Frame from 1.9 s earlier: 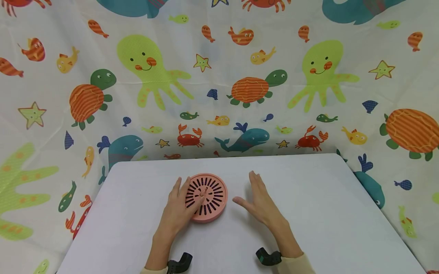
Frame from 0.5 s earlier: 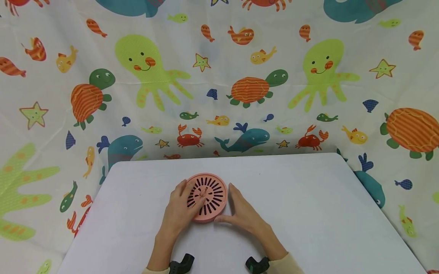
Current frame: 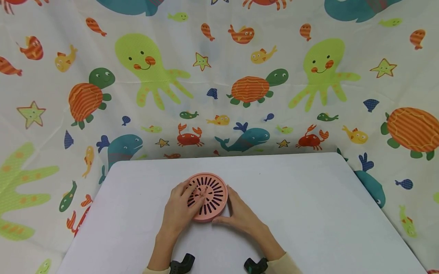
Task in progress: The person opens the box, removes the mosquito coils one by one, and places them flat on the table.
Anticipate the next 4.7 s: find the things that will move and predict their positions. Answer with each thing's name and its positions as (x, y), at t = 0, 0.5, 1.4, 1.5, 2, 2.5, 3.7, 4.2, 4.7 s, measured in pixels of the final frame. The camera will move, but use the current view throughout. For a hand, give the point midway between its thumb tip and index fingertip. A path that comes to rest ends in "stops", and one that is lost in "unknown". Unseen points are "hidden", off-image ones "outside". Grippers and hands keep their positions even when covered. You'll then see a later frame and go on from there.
round pink slotted lid: (204, 196) (204, 196) (204, 196) (204, 196) (204, 195) (204, 196) (195, 191) (186, 189) (176, 188)
left hand: (196, 193) (197, 194) (199, 193) (199, 193) (198, 193) (199, 192) (189, 188) (180, 186) (168, 185)

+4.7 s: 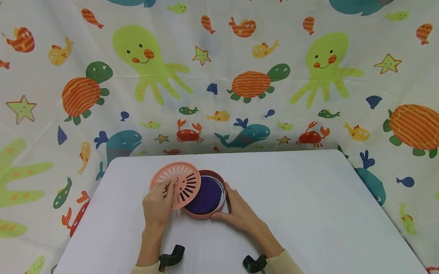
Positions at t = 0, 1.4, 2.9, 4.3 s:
round pink slotted lid: (176, 186) (151, 189) (142, 194) (142, 195)
left hand: (168, 182) (141, 185) (132, 191) (133, 190)

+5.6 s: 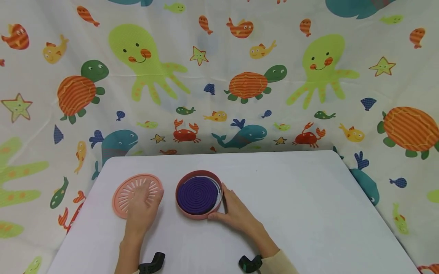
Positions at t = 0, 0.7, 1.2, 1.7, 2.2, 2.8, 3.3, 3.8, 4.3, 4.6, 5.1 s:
left hand: (151, 186) (172, 201) (177, 201) stops

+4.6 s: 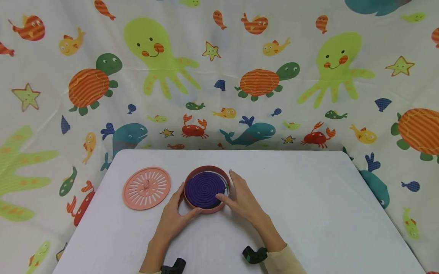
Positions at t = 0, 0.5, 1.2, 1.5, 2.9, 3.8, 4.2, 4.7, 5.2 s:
right hand: (220, 183) (217, 178) (212, 181) (211, 183) (208, 184) (210, 183) (209, 185) stops

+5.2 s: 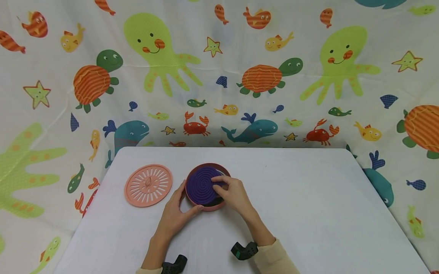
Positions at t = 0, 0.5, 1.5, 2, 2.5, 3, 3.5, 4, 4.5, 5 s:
purple mosquito coil: (205, 186) (207, 183) (216, 173) (226, 165) (236, 160) (243, 156) (247, 156) (248, 159) (246, 162) (247, 163)
right hand: (209, 185) (211, 182) (222, 174) (231, 166) (242, 163) (248, 160) (252, 159) (253, 161) (251, 164) (251, 164)

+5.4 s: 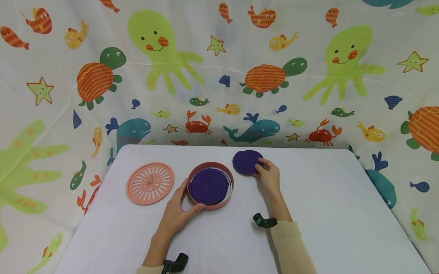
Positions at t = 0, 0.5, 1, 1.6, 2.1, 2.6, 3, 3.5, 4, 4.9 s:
right hand: (254, 163) (255, 164) (258, 166) (258, 167) (258, 168) (258, 166) (257, 160) (255, 156) (251, 155) (237, 159)

